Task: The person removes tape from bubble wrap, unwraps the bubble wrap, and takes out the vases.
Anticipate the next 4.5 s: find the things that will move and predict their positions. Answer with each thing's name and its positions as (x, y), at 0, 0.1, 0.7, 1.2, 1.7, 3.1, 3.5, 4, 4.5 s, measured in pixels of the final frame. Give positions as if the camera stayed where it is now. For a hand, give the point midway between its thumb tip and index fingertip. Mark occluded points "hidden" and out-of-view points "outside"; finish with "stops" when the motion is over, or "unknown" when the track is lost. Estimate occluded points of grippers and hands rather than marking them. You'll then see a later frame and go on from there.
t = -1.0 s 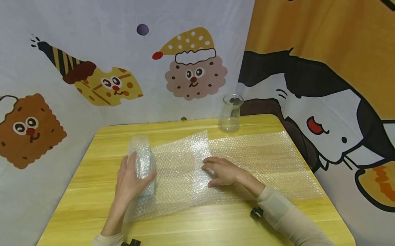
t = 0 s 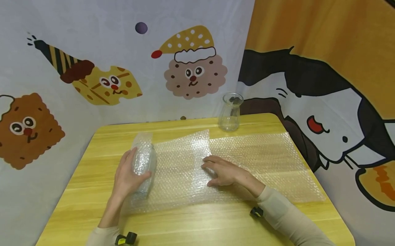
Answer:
ribbed clear glass vase: (144, 169) (143, 169) (139, 166) (134, 168) stops
clear bubble wrap sheet: (167, 173) (167, 172) (164, 172) (162, 173) (160, 173) (156, 174) (152, 174) stops
left hand: (142, 160) (142, 160) (134, 159) (124, 160) (119, 161) (102, 165) (93, 171) (98, 176) (101, 174)

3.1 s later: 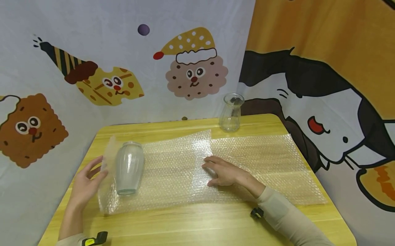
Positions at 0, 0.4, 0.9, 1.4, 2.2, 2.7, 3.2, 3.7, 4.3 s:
ribbed clear glass vase: (130, 168) (130, 168) (130, 168) (130, 168) (130, 168) (130, 168) (137, 168) (137, 167) (138, 164)
left hand: (105, 164) (96, 170) (101, 175) (103, 173) (116, 154) (129, 151) (135, 150) stops

